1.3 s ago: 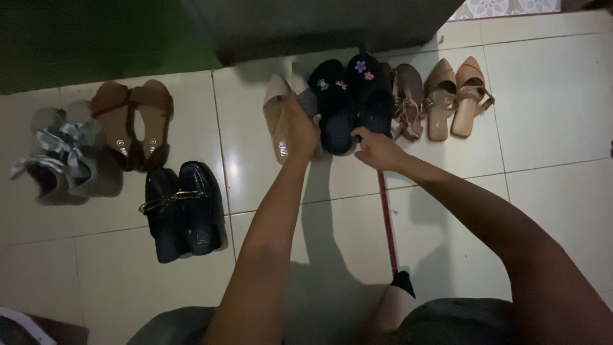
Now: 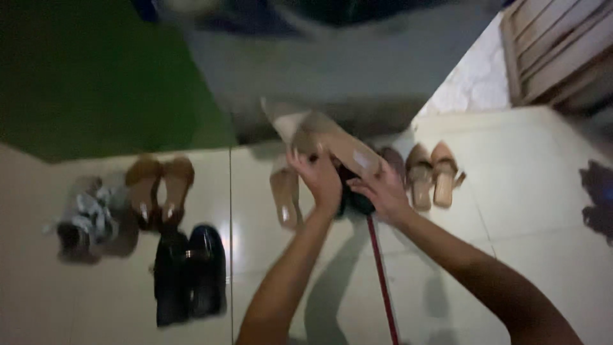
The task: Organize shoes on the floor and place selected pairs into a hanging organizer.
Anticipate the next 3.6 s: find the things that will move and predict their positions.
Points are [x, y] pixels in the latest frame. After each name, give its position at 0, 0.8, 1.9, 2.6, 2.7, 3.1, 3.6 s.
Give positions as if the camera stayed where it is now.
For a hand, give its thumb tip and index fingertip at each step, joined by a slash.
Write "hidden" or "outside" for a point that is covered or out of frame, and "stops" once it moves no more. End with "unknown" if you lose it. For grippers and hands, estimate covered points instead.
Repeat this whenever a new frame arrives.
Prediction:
beige pointed-toe mule: [324, 138] hidden hidden outside outside outside hidden
right hand: [365, 172]/[362, 155] outside unknown

